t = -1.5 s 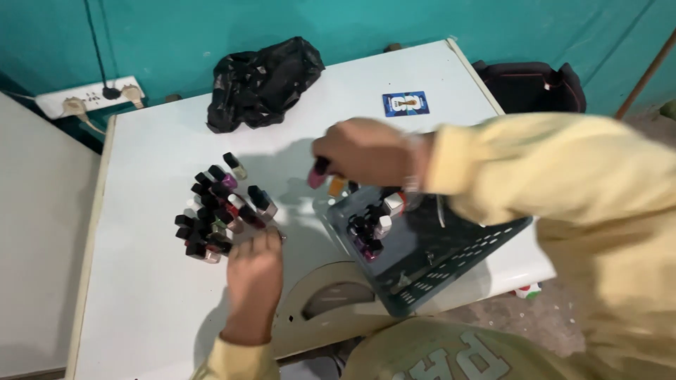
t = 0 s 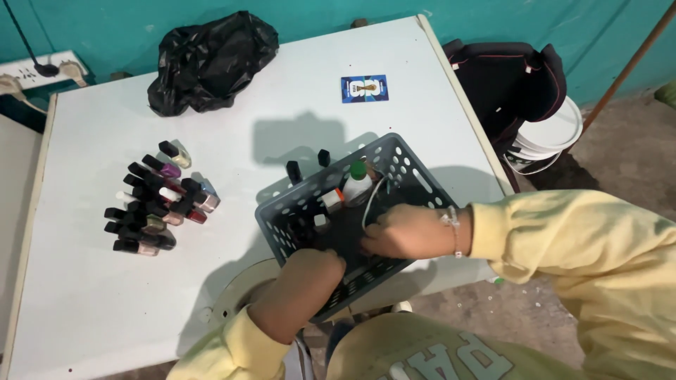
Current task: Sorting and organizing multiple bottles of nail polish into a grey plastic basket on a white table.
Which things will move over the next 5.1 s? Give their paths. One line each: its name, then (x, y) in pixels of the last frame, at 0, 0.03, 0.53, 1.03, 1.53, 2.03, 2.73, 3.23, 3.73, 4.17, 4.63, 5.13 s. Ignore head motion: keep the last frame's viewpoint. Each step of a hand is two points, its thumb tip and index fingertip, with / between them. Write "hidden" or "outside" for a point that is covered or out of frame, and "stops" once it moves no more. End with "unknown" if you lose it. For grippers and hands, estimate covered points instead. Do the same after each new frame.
pink and orange nail polish bottle pair: (368, 249) (365, 250) (343, 245) hidden hidden hidden hidden hidden hidden hidden hidden hidden
pale lilac nail polish bottle with black cap: (202, 195) (202, 195) (202, 195) (202, 195) (202, 195) (207, 206) (213, 208) (217, 211) (300, 139) (421, 201) (403, 217) hidden
bunch of dark red and nude nail polish bottles: (135, 246) (135, 246) (135, 246) (135, 246) (135, 246) (123, 232) (112, 232) (112, 239) (164, 242) (395, 212) hidden hidden
left hand: (329, 273)/(331, 275) (328, 273)/(329, 277) (252, 247)/(250, 236) (152, 249)/(87, 223) (141, 248)/(115, 239) (129, 239)/(87, 222) (119, 230)/(92, 227) (112, 231)/(101, 246) (134, 244)/(110, 261) (397, 227)/(375, 214) (389, 208)/(373, 196) (380, 220)/(372, 207)
right hand: (383, 250)/(371, 244) (380, 252)/(370, 245) (360, 248)/(353, 241) (338, 248)/(306, 228) (199, 204)/(180, 184) (196, 214)/(190, 200) (208, 213)/(201, 202) (212, 211)/(209, 203) (304, 151)/(287, 125) (431, 210)/(421, 191) (423, 220)/(417, 214) (410, 223)/(415, 222)

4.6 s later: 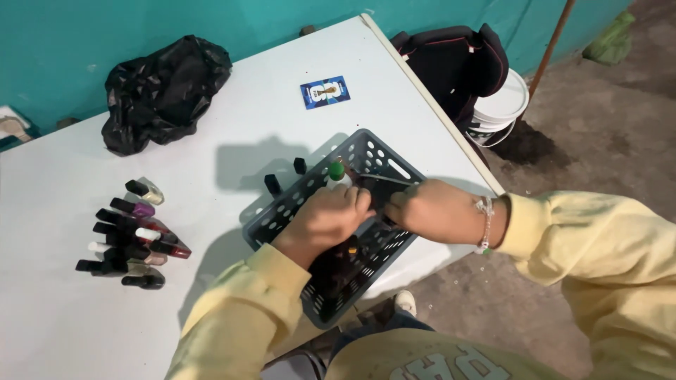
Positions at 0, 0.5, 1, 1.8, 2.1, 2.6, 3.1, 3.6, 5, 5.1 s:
red nail polish bottle with white cap: (164, 244) (164, 244) (164, 244) (164, 244) (164, 244) (164, 244) (164, 244) (177, 264) (375, 218) (370, 210)
left hand: (372, 213)/(354, 204) (365, 226)/(355, 214) (363, 219)/(362, 216) (264, 245)/(254, 230) (136, 281)/(125, 277) (91, 313)/(34, 309) (138, 279)/(102, 268) (115, 275)/(93, 275) (329, 231)/(324, 240) (334, 226)/(330, 230)
right hand: (406, 219)/(400, 214) (394, 223)/(399, 221) (401, 210)/(399, 211) (358, 224)/(344, 200) (320, 238)/(307, 219) (340, 262)/(325, 254) (166, 279)/(125, 250) (158, 260)/(153, 250) (362, 211)/(360, 204) (366, 205)/(358, 201)

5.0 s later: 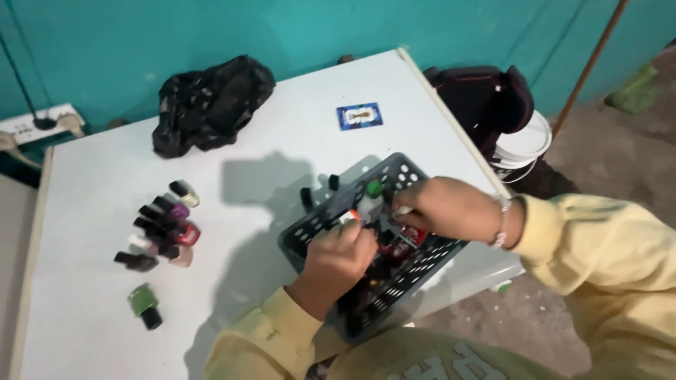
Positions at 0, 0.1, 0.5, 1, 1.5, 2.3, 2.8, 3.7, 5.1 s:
green nail polish bottle with black cap: (146, 306) (146, 306) (146, 306) (146, 306) (146, 306) (146, 306) (122, 328) (127, 279) hidden
dark plum nail polish bottle with black cap: (136, 261) (136, 261) (136, 261) (136, 261) (136, 261) (136, 261) (136, 261) (148, 259) (312, 258)
red and peach nail polish bottle pair: (182, 243) (182, 243) (182, 243) (182, 243) (182, 243) (182, 243) (162, 249) (174, 255) (355, 238)
left hand: (369, 239)/(364, 247) (373, 235)/(369, 239) (362, 234)/(352, 239) (356, 252)/(352, 246) (358, 247)/(349, 250) (154, 319)/(116, 334) (122, 333)/(104, 334) (141, 260)/(126, 258) (321, 264)/(299, 248)
right hand: (403, 222)/(400, 216) (405, 217)/(396, 212) (407, 213)/(398, 207) (410, 235)/(398, 226) (404, 225)/(395, 222) (265, 257)/(256, 242) (173, 267)/(125, 247) (166, 258)/(163, 255) (359, 256)/(370, 239)

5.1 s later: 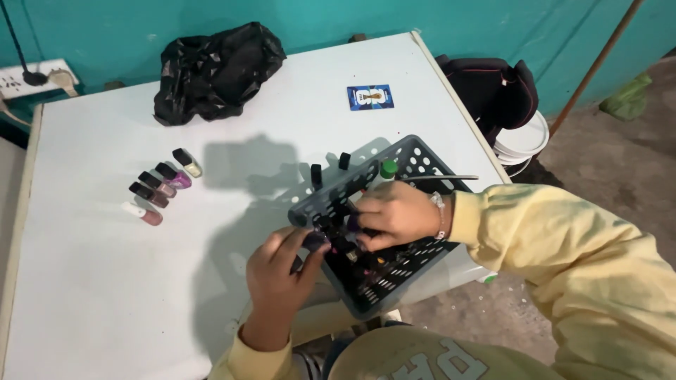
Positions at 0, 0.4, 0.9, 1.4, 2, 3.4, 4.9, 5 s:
bunch of three mauve and brown nail polish bottles: (150, 196) (150, 196) (150, 196) (150, 196) (150, 196) (150, 196) (141, 179) (147, 186)
dark plum nail polish bottle with black cap: (314, 242) (359, 246) hidden hidden hidden hidden (386, 251) (386, 251)
red and peach nail polish bottle pair: (357, 225) (410, 220) (402, 219) (402, 252) hidden hidden hidden hidden
left hand: (326, 245)/(305, 228) (367, 251)/(358, 237) (363, 244)/(364, 236) (367, 241)/(360, 235) (381, 220)/(362, 223) (370, 234)/(373, 221) (158, 178)/(139, 188) (144, 164)/(130, 179)
right hand: (363, 241)/(375, 224) (402, 216)/(410, 202) (404, 228)/(414, 211) (405, 257)/(420, 238) (407, 268)/(410, 250) (514, 193)/(509, 186) (485, 194)/(484, 191) (480, 192)/(479, 191)

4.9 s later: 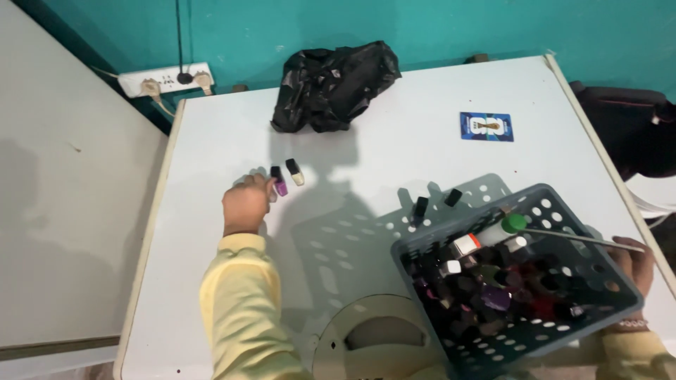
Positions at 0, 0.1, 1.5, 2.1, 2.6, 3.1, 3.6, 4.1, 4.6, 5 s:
cream nail polish bottle with black cap: (296, 172) (296, 172) (296, 172) (296, 172) (291, 169) (291, 179) hidden hidden hidden (531, 302)
bunch of three mauve and brown nail polish bottles: (260, 179) (267, 188) hidden (536, 280) stops
left hand: (274, 180)/(258, 187) (269, 169)/(256, 181) (570, 274)/(549, 270) (311, 174)/(283, 152) (304, 172)/(285, 168) (299, 172)/(284, 183) (560, 312)/(541, 286) (566, 300)/(549, 282) (547, 297)/(549, 278) (401, 193)/(399, 170)
right hand: (621, 251)/(619, 247) (616, 247)/(612, 246) (603, 240)/(594, 235) (593, 242)/(588, 235) (601, 243)/(595, 241) (593, 245)/(590, 240) (584, 241)/(579, 235) (577, 242)/(571, 237) (576, 246)/(570, 241) (577, 248)/(568, 243)

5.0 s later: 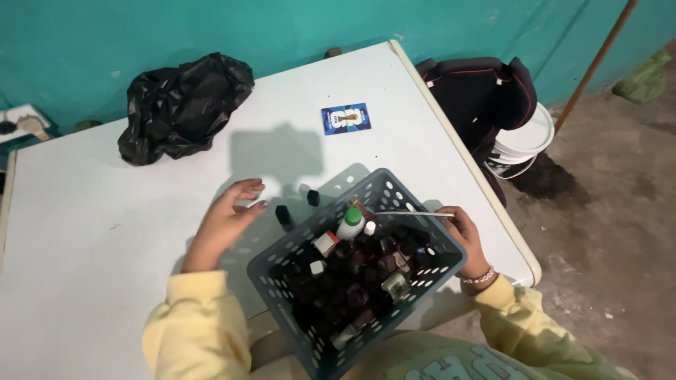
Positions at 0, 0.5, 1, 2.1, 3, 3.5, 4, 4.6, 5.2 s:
clear nail polish bottle with black cap: (314, 198) (314, 198) (315, 200) (402, 263) (385, 259) stops
dark blue nail polish bottle with black cap: (284, 217) (284, 217) (284, 217) (284, 217) (284, 217) (275, 204) (286, 262) (325, 270) (332, 275)
left hand: (265, 206)/(261, 182) (271, 218)/(278, 190) (313, 215)/(315, 198) (394, 273)/(397, 248) (275, 224)/(270, 196) (281, 224)/(277, 200) (282, 263)/(305, 241) (332, 268)/(336, 265) (348, 270)/(334, 256)
right hand: (443, 220)/(437, 216) (449, 220)/(443, 214) (452, 220)/(447, 213) (450, 222)/(447, 216) (457, 213)/(451, 212) (545, 154)/(541, 148) (324, 259)/(285, 222) (350, 250)/(343, 247) (365, 239)/(383, 247)

